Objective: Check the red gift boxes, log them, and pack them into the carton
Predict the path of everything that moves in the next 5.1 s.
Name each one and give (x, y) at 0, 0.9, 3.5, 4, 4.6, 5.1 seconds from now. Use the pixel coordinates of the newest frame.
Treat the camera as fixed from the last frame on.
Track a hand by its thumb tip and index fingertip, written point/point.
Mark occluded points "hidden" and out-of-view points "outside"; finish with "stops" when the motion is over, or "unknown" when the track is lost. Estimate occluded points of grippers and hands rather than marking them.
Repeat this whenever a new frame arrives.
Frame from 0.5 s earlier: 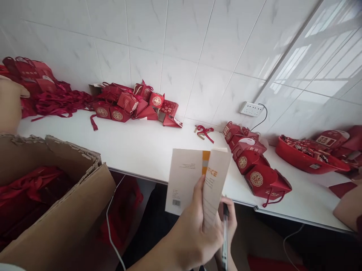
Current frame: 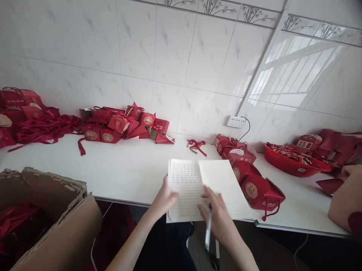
white lined notebook: (204, 190) (199, 189) (191, 171) stops
pen with black grip: (209, 228) (195, 238) (206, 208) (182, 190) (175, 170) (167, 188)
red gift box with ribbon bow: (119, 123) (119, 123) (147, 163) (157, 169) (158, 172) (158, 173)
left hand: (178, 192)/(176, 175) (199, 179)/(196, 172) (143, 165)/(140, 148) (149, 166)/(147, 172) (158, 167)/(157, 168) (158, 169)/(158, 169)
right hand: (204, 210)/(202, 200) (196, 221)/(195, 210) (200, 191)/(204, 202) (176, 170)/(177, 171) (168, 158)/(170, 160) (167, 175)/(162, 177)

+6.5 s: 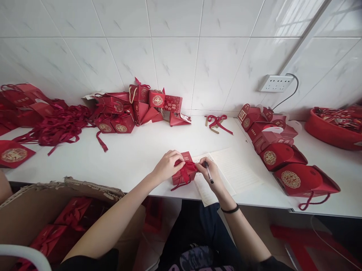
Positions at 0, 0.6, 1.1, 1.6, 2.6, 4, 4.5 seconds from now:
pen with black grip: (208, 172) (204, 183) (202, 191) (205, 191) (207, 208) (209, 179) (181, 199)
right hand: (195, 162)/(201, 166) (195, 168)/(200, 172) (193, 172)/(199, 177) (194, 173)/(202, 178) (196, 179)/(201, 187) (198, 162)/(203, 168) (183, 180)/(177, 185)

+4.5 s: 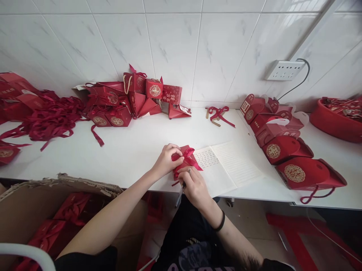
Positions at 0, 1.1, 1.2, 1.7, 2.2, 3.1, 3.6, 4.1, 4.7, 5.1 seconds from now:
pen with black grip: (180, 195) (202, 154) (206, 153) (203, 148) (202, 155) (200, 158) (195, 170) (202, 165) (204, 166) (205, 162)
left hand: (182, 158)/(182, 158) (182, 158)/(181, 157) (182, 158)/(182, 157) (182, 158)/(183, 156) (180, 155)/(181, 153) (174, 156)/(172, 160) (175, 156)/(177, 156) (174, 155)/(170, 157) (175, 154)/(171, 160) (173, 153)/(168, 161)
right hand: (183, 175)/(177, 181) (191, 149)/(196, 148) (191, 149)/(197, 147) (189, 152)/(190, 145) (192, 146)/(194, 145) (191, 150)/(196, 152) (188, 153)/(195, 154) (195, 155)/(202, 153) stops

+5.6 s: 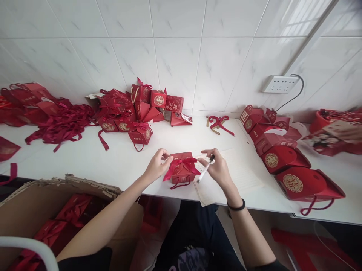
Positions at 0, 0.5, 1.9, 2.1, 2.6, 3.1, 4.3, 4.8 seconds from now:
pen with black grip: (205, 169) (183, 205) (221, 191) (222, 183) (229, 180) (224, 185) (221, 189) (214, 213)
red gift box with ribbon bow: (182, 168) (183, 169) (196, 190) (195, 188) (195, 184) (196, 184) (195, 185) (192, 186)
left hand: (172, 157)/(169, 160) (171, 158)/(175, 157) (194, 188)/(191, 176) (193, 186)/(192, 182) (197, 184)/(195, 183) (195, 181)/(197, 181) (195, 180)/(195, 181) (188, 187)/(190, 181)
right hand: (196, 158)/(206, 159) (176, 187)/(178, 191) (207, 177)/(209, 178) (202, 176)/(206, 174) (207, 173)/(211, 170) (204, 173)/(209, 170) (202, 173)/(207, 172) (199, 201)/(203, 197)

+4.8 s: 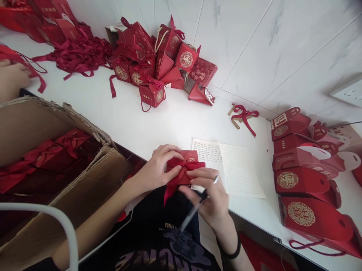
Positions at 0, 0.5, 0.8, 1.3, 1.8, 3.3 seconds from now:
pen with black grip: (197, 207) (178, 207) (176, 208) (210, 200) (223, 197) (217, 185)
left hand: (179, 166)/(183, 162) (182, 166)/(183, 167) (183, 166)/(183, 168) (185, 168)/(184, 168) (186, 167)/(184, 164) (178, 155)/(169, 166)
right hand: (185, 187)/(191, 185) (177, 190)/(169, 195) (171, 190)/(169, 203) (199, 180)/(207, 175) (208, 171)/(212, 172) (203, 165)/(209, 168)

